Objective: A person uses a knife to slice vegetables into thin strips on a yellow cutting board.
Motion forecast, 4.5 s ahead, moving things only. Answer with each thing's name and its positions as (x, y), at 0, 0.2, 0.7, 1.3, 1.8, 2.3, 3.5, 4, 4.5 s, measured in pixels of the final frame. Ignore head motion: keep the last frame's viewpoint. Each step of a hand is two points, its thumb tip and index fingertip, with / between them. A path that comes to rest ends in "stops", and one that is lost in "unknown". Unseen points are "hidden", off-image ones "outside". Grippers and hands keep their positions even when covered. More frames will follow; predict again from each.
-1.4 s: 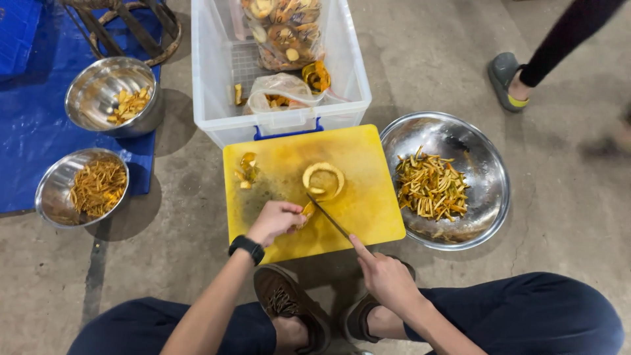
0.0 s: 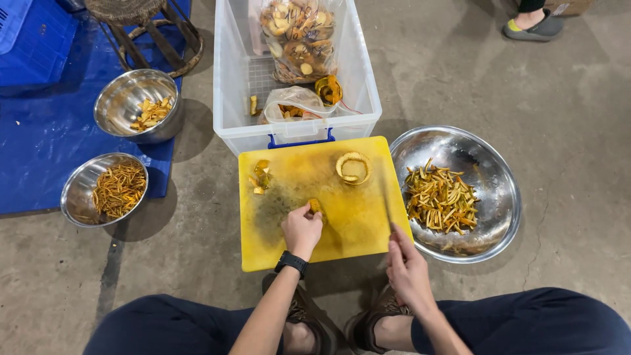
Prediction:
kitchen knife: (389, 217) (369, 211) (356, 213) (362, 229) (359, 213) (370, 219) (366, 226) (359, 238) (427, 210)
ring-shaped curl of peel: (353, 168) (342, 167) (282, 185) stops
small orange piece of peel: (314, 205) (317, 205) (328, 204) (349, 199) (348, 199) (347, 199) (356, 198) (356, 199) (431, 179)
left hand: (318, 212)/(309, 204) (319, 213)/(310, 204) (331, 208)/(327, 205) (348, 202)/(350, 202) (348, 203)/(344, 201) (348, 201)/(348, 205) (346, 203)/(346, 207) (333, 205)/(334, 204) (289, 204)/(280, 192)
right hand: (389, 243)/(390, 223) (369, 235)/(372, 219) (360, 241)/(359, 224) (374, 261)/(370, 241) (369, 240)/(366, 226) (379, 243)/(373, 229) (379, 249)/(373, 235) (368, 264)/(364, 245) (432, 225)/(428, 219)

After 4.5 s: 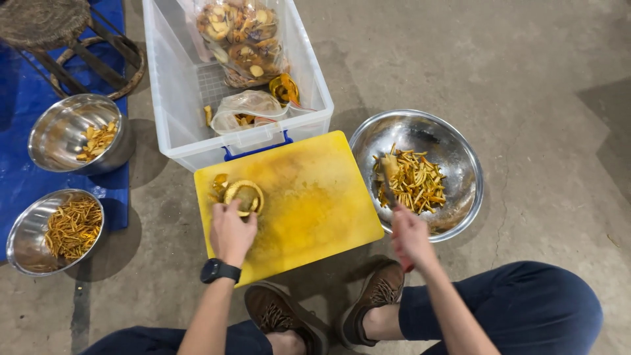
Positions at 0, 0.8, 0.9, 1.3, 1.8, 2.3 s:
kitchen knife: (391, 198) (348, 209) (329, 221) (317, 230) (306, 233) (348, 206)
ring-shaped curl of peel: (244, 198) (270, 202) (268, 202) (280, 202) (274, 210) (306, 196)
left hand: (253, 217)/(242, 206) (278, 210)/(263, 193) (267, 208)/(248, 199) (254, 209)/(257, 207) (259, 200)/(257, 189) (308, 201)/(310, 201)
right hand: (397, 213)/(394, 207) (358, 239)/(353, 222) (343, 253)/(335, 236) (331, 253)/(326, 241) (322, 256)/(319, 237) (360, 232)/(353, 215)

